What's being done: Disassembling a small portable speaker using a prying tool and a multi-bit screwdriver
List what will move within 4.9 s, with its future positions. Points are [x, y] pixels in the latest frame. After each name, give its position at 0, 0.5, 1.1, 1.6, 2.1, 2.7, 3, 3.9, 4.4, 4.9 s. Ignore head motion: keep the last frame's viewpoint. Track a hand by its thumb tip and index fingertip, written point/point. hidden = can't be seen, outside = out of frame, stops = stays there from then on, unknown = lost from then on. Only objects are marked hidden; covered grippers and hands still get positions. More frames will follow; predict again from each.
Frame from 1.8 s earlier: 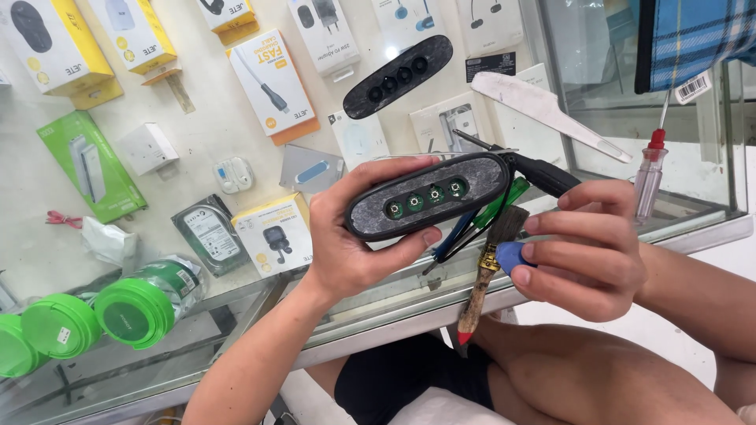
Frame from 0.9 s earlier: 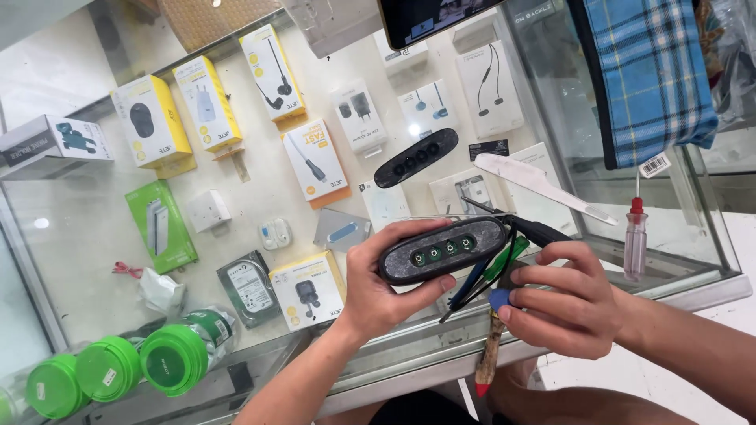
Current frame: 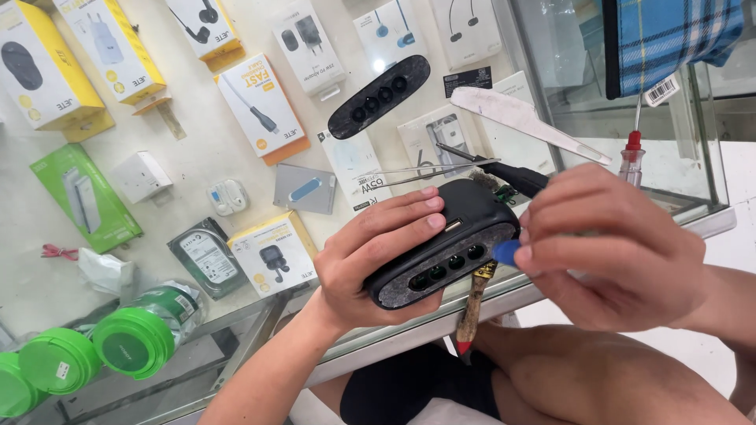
black portable speaker: [443, 244] [445, 250] [453, 242] [449, 244] [438, 254] [403, 225] [396, 230] [426, 244] [448, 221] [426, 214]
blue plastic pry pick: [508, 253] [522, 279] [551, 289] [550, 292] [551, 294] [514, 280] [509, 275] hidden hidden hidden
left hand: [444, 272]/[433, 220] [444, 289]/[438, 231] [455, 269]/[455, 279] [454, 267]/[455, 278] [424, 303]/[418, 234] [384, 248]/[389, 197] [368, 248]/[383, 200] [356, 197]/[397, 189] [443, 300]/[413, 184] [429, 275]/[405, 174]
right hand: [526, 258]/[524, 251] [544, 290]/[539, 275] [571, 298]/[572, 283] [567, 294]/[568, 287] [574, 304]/[576, 288] [539, 282]/[536, 278] [536, 277]/[530, 267] [447, 314]/[447, 158] [470, 277]/[461, 154] [429, 273]/[410, 140]

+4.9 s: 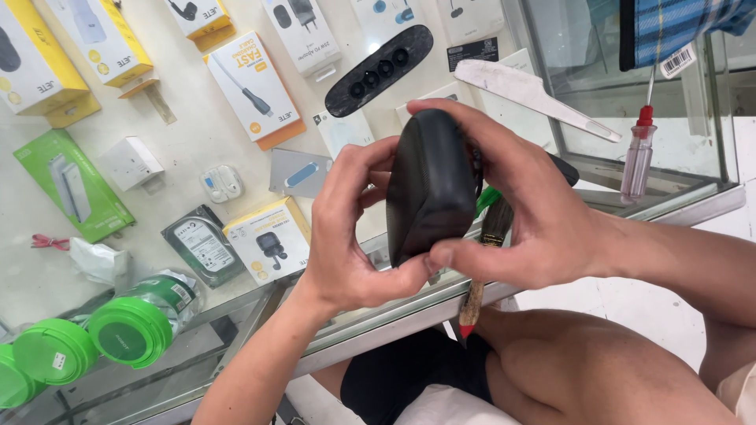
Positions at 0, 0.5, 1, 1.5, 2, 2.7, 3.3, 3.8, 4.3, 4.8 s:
black portable speaker: [431, 189] [429, 197] [396, 206] [226, 192] [293, 177] [360, 189] [381, 217] [412, 236] [416, 228] [399, 244]
screwdriver with clear pink handle and red collar: [639, 143] [639, 143] [639, 143] [639, 143] [593, 163] [531, 267] [548, 265] [624, 302] [625, 263] [626, 72]
flat white knife-shaped pry blade: [528, 93] [528, 93] [528, 93] [528, 93] [496, 89] stops
left hand: [435, 254]/[408, 147] [414, 266]/[397, 154] [429, 273]/[376, 168] [223, 252]/[254, 131] [308, 222]/[255, 125] [408, 250]/[318, 120] [430, 255]/[315, 171] [416, 241]/[369, 223] [423, 229]/[374, 212] [441, 283]/[360, 187]
right hand: [435, 250]/[414, 109] [434, 258]/[442, 118] [469, 275]/[480, 103] [660, 116]/[678, 105] [598, 187]/[624, 172] [557, 273]/[526, 225] [572, 274]/[546, 237] [615, 309]/[617, 260] [622, 271]/[628, 225] [627, 79]/[625, 45]

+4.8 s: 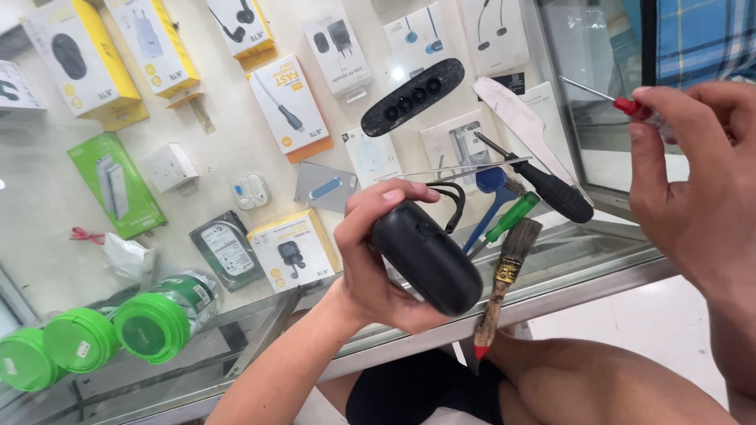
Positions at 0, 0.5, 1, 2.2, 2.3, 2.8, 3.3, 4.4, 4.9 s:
black portable speaker: [425, 256] [457, 265] [471, 267] [475, 271] [476, 271] [467, 282] [466, 285] [452, 284] [400, 226]
screwdriver with clear pink handle and red collar: [644, 113] [607, 157] stops
left hand: [461, 296]/[395, 203] [455, 281]/[451, 225] [469, 292]/[454, 256] [468, 282]/[467, 291] [469, 287]/[468, 294] [471, 315]/[472, 328] [466, 324]/[471, 338] [471, 325]/[480, 349] [387, 241]/[361, 197]
right hand: [645, 119]/[643, 89] [518, 334]/[525, 206] [499, 322]/[488, 283] [506, 296]/[511, 295] [509, 291]/[515, 296] [515, 325]/[521, 336] [513, 335]/[516, 342] [525, 352]/[536, 356] [502, 327]/[581, 262]

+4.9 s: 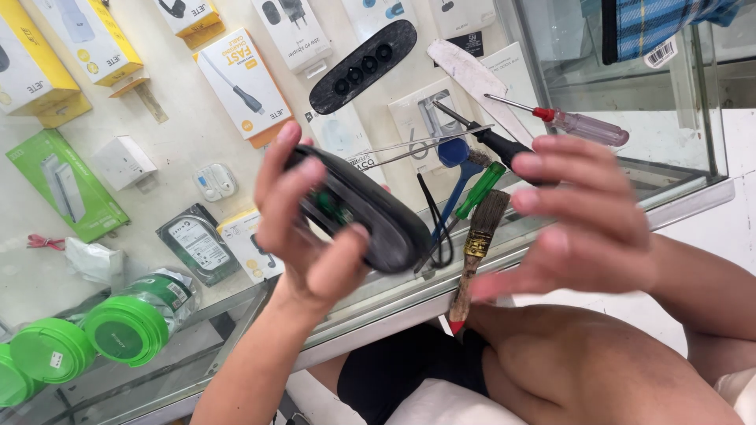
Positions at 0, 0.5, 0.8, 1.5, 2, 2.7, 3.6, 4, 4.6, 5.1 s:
black portable speaker: [357, 209] [431, 163] [303, 149] [286, 189] [299, 186] [328, 186] [346, 184] [351, 181] [339, 174] [306, 176]
curved metal tweezers: [425, 142] [425, 142] [425, 142] [425, 142] [410, 141] [387, 262] [387, 233] [389, 250] [383, 249] [383, 248]
left hand: [346, 226]/[308, 182] [364, 305]/[238, 146] [243, 172]/[299, 104] [226, 170]/[312, 153] [246, 166]/[324, 146] [279, 177]/[330, 173] [302, 186]/[345, 166] [314, 183]/[348, 150] [298, 170]/[329, 148] [264, 167]/[310, 139]
right hand: [471, 307]/[542, 236] [455, 238]/[486, 185] [429, 244]/[431, 131] [511, 128]/[520, 110] [471, 138]/[437, 125] [408, 267]/[404, 252] [388, 287]/[405, 265] [409, 279]/[411, 244] [413, 282]/[408, 245] [423, 287]/[405, 241]

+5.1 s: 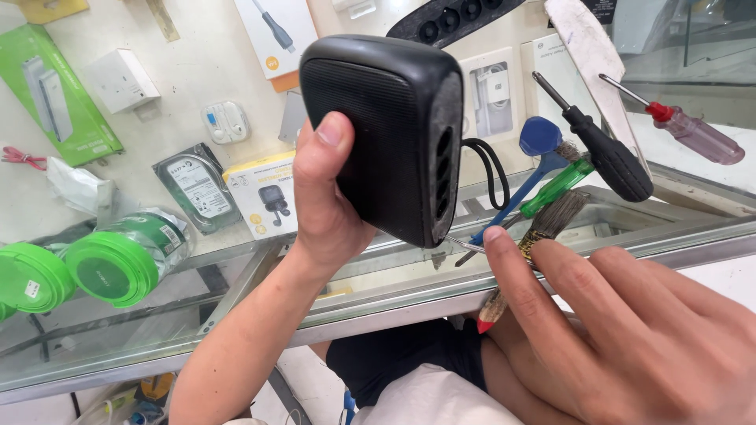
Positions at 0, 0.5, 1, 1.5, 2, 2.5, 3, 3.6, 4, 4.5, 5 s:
black portable speaker: [384, 139] [369, 144] [416, 149] [408, 132] [385, 127] [372, 135] [401, 130] [426, 165] [452, 216] [459, 227] [462, 230]
curved metal tweezers: [482, 249] [481, 249] [560, 243] [560, 253] [559, 264] [560, 252] [549, 259] [537, 267] [487, 302] [479, 306] [448, 340]
left hand: [337, 118]/[395, 92] [316, 127]/[383, 91] [383, 148]/[404, 108] [377, 119]/[396, 90] [343, 120]/[381, 87] [322, 136]/[362, 83] [360, 76]/[361, 4] [389, 157]/[443, 56] [404, 208]/[494, 110] [411, 222]/[513, 134] [414, 222]/[520, 145]
right hand: [513, 301]/[496, 241] [514, 304]/[492, 239] [493, 288]/[517, 223] [507, 293]/[508, 220] [550, 299]/[509, 216] [552, 221]/[513, 220] [505, 241]/[517, 223] [523, 300]/[487, 289] [467, 346]/[475, 295] [471, 363]/[479, 301] [467, 348]/[448, 322]

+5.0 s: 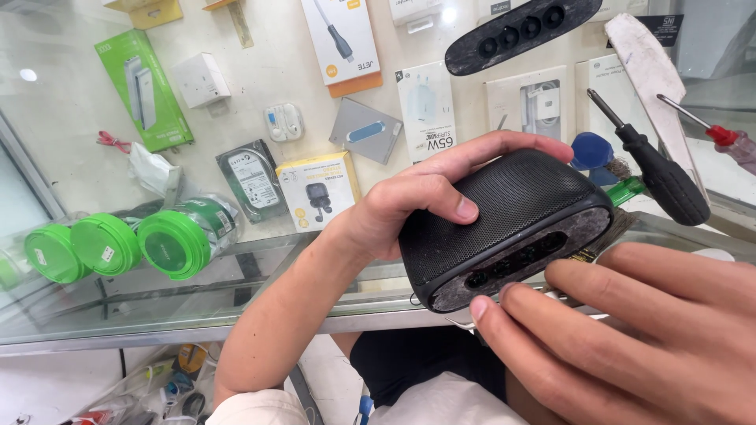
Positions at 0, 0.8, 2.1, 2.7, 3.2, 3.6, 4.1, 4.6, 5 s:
black portable speaker: [506, 229] [505, 228] [508, 236] [513, 248] [512, 245] [507, 229] stops
curved metal tweezers: [484, 326] [467, 311] [501, 275] [526, 281] [506, 274] [561, 269] [557, 281] [582, 290] [602, 268]
left hand: [463, 215]/[568, 156] [463, 210]/[563, 156] [467, 210]/[571, 173] [479, 218]/[578, 196] [478, 214]/[571, 192] [472, 199]/[555, 165] [479, 215]/[567, 165] stops
right hand: [502, 334]/[486, 308] [497, 326]/[477, 300] [509, 331]/[513, 266] [522, 350]/[507, 275] [515, 333]/[514, 262] [547, 291]/[553, 249] [571, 296]/[552, 261] [575, 289]/[550, 258] [624, 256]/[571, 252]

